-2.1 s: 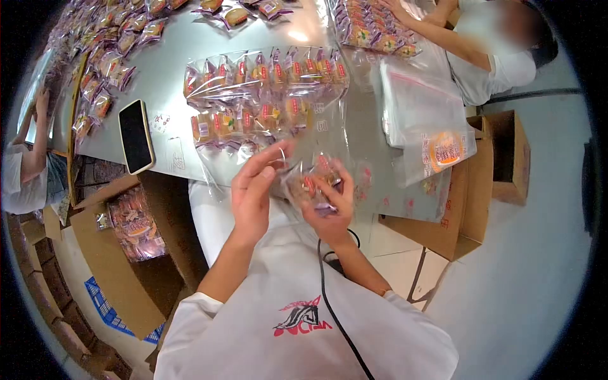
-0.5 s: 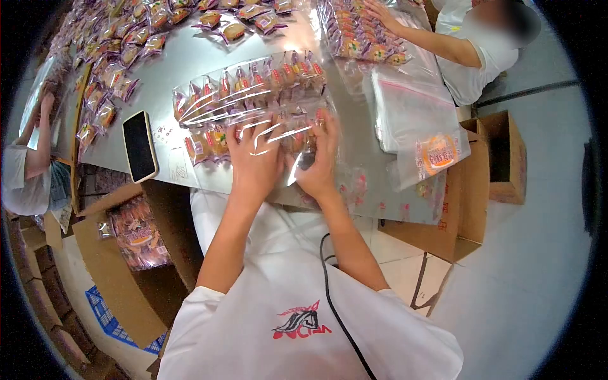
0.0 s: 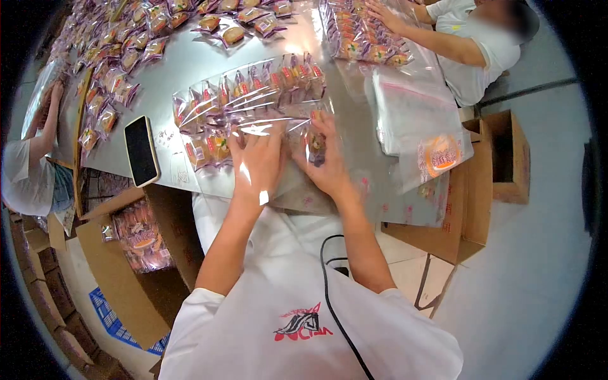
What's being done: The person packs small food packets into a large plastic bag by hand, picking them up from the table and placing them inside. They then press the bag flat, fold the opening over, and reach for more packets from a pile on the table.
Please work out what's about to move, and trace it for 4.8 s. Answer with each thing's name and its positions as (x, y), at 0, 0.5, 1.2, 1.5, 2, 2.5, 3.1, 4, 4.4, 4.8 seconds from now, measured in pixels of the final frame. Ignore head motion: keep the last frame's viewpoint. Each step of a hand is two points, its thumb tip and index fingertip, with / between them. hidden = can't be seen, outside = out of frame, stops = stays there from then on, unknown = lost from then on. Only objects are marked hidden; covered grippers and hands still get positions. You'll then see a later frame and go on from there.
bunch of purple-edged cake packets: (310, 136) (305, 133) (315, 131) (319, 136) (318, 134) (318, 134) (316, 130) (324, 119) stops
left hand: (278, 150)/(280, 124) (282, 147)/(292, 129) (288, 137)/(283, 119) (293, 149)/(301, 128) (302, 164)/(309, 127) (303, 152)/(300, 120) (319, 148)/(321, 124) (289, 156)/(294, 128) (260, 148)/(268, 122) (256, 139)/(268, 113)
right hand: (296, 156)/(313, 116) (293, 147)/(309, 120) (313, 148)/(322, 130) (304, 151)/(323, 126) (303, 160)/(321, 131) (319, 148)/(331, 128) (320, 174)/(336, 147) (321, 222)/(325, 218) (287, 190)/(285, 168) (279, 143)/(281, 115)

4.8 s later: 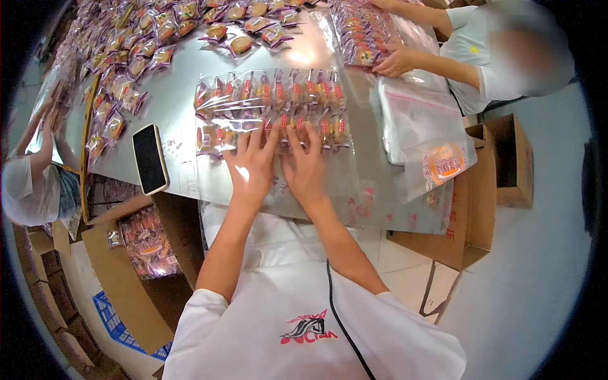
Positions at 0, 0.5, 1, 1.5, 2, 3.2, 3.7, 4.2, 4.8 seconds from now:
bunch of purple-edged cake packets: hidden hidden hidden hidden hidden (116, 105) (154, 75) (153, 54) (284, 231)
left hand: (266, 149)/(277, 124) (274, 152)/(273, 130) (236, 161)/(201, 154) (232, 151)/(205, 145) (247, 171)/(204, 159) (129, 103)/(111, 100) (162, 84)/(155, 65) (165, 61)/(148, 53) (300, 243)/(268, 223)
right hand: (288, 154)/(290, 127) (299, 147)/(300, 132) (287, 161)/(290, 157) (285, 163)/(283, 156) (282, 171)/(279, 165) (283, 165)/(281, 159) (283, 164)/(281, 159) (284, 165)/(283, 161) (295, 251)/(276, 211)

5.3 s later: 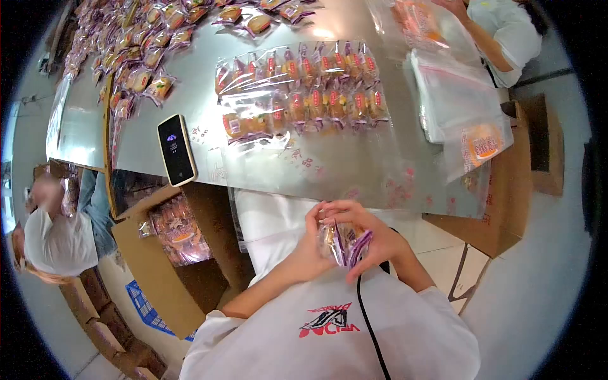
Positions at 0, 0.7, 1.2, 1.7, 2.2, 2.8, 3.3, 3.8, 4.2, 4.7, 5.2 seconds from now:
bunch of purple-edged cake packets: (343, 244) (339, 209) (334, 191) (330, 159) (327, 149) (333, 150) (318, 151) (305, 147) (315, 132) (312, 132) (313, 123)
left hand: (348, 261)/(326, 203) (302, 194)/(284, 163) (277, 141)/(254, 113) (264, 146)/(260, 115) (264, 139)/(260, 115) (300, 138)/(301, 111) (295, 134)/(293, 112) (292, 138)/(283, 109) (291, 133)/(286, 112) (289, 134)/(284, 117) (287, 133)/(281, 116)
right hand: (346, 280)/(327, 219) (343, 221)/(341, 194) (326, 204)/(331, 173) (316, 165)/(337, 142) (314, 157)/(332, 135) (319, 156)/(338, 137) (303, 159)/(318, 133) (292, 161)/(302, 126) (299, 138)/(316, 109) (296, 140)/(315, 108) (302, 125)/(320, 107)

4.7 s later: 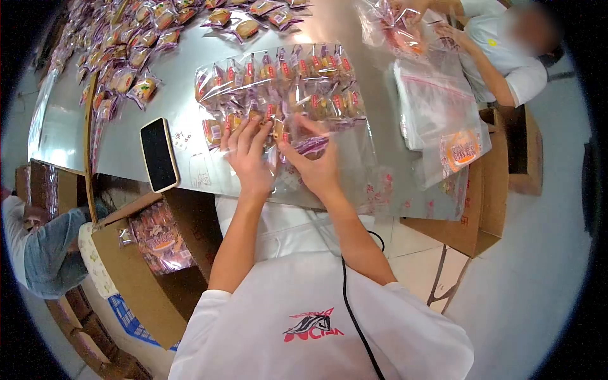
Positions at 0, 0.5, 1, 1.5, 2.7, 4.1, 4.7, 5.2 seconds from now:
large clear plastic bag of snack packets: (282, 116) (279, 115) (276, 115) (275, 116) (273, 115) (265, 126) stops
bunch of purple-edged cake packets: (298, 140) (299, 131) (291, 137) (287, 125) (310, 151) (288, 146) (281, 138) (275, 130)
left hand: (274, 140)/(270, 124) (272, 140)/(267, 122) (271, 138)/(266, 120) (265, 139)/(263, 120) (283, 136)/(277, 106) (269, 143)/(259, 124) (261, 139)/(253, 126) (259, 139)/(252, 125)
right hand: (282, 147)/(301, 116) (288, 132)/(305, 115) (287, 150)/(287, 116) (285, 140)/(288, 103) (294, 168)/(319, 126) (282, 150)/(285, 124) (281, 143)/(284, 122) (279, 142)/(274, 116)

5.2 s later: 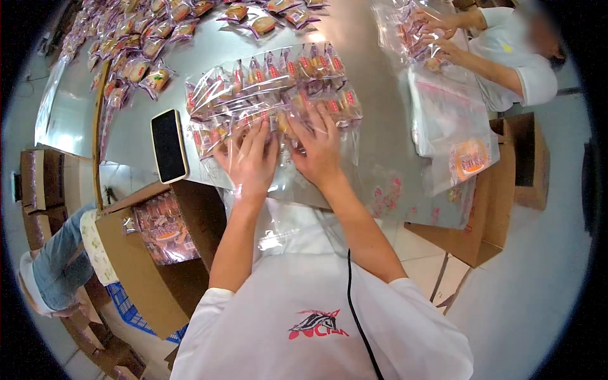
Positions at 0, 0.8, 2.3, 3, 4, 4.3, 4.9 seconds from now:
large clear plastic bag of snack packets: (275, 122) (272, 114) (269, 113) (270, 108) (267, 105) (267, 101) (267, 97)
left hand: (272, 137)/(266, 123) (288, 135)/(280, 103) (285, 114)/(277, 96) (292, 115)/(287, 92) (289, 115)/(286, 85) (287, 112)/(285, 89) (287, 108)/(288, 79)
right hand: (292, 141)/(288, 114) (292, 129)/(290, 99) (302, 113)/(302, 93) (325, 121)/(309, 89) (322, 102)/(307, 84) (313, 101)/(308, 80) (309, 104)/(308, 84)

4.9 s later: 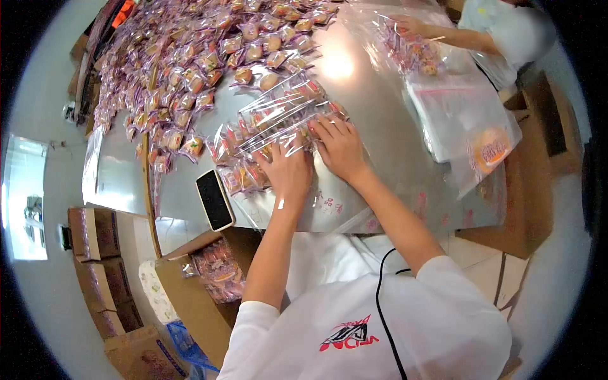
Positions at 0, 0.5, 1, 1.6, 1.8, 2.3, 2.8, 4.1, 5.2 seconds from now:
large clear plastic bag of snack packets: (284, 147) (291, 146) (288, 143) (293, 141) (293, 141) (291, 138) (293, 131) (307, 139) (314, 143)
left hand: (303, 152)/(296, 128) (305, 153)/(301, 130) (291, 158)/(283, 132) (298, 158)/(290, 133) (288, 156)/(275, 133) (293, 149)/(279, 125) (298, 142)/(287, 123) (310, 143)/(297, 121) (297, 154)/(292, 137)
right hand: (321, 145)/(314, 128) (335, 153)/(334, 144) (326, 158)/(317, 139) (334, 153)/(335, 131) (326, 166)/(318, 149) (306, 146)/(297, 121) (314, 136)/(301, 115) (338, 180)/(334, 163) (348, 161)/(332, 145)

